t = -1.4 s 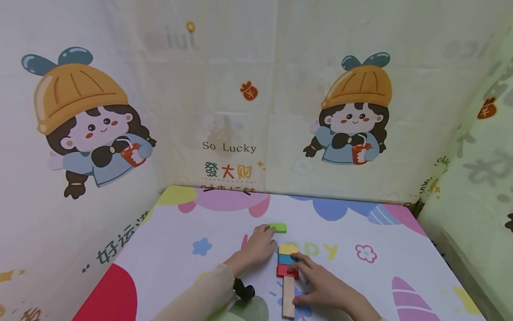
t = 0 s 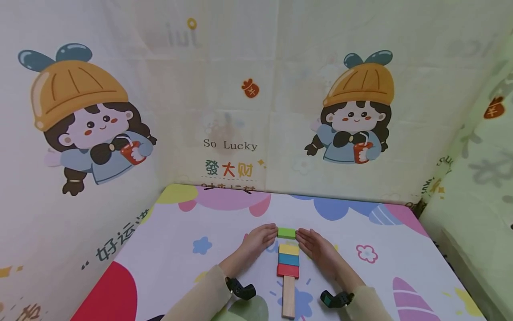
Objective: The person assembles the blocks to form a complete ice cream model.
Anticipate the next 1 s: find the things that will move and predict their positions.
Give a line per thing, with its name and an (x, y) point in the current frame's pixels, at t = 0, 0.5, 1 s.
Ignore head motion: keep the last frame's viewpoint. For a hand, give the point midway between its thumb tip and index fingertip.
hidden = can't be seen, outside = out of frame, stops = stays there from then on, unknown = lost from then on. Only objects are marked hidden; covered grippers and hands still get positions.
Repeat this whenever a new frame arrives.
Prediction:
right hand: (305, 232) (306, 238) (306, 242)

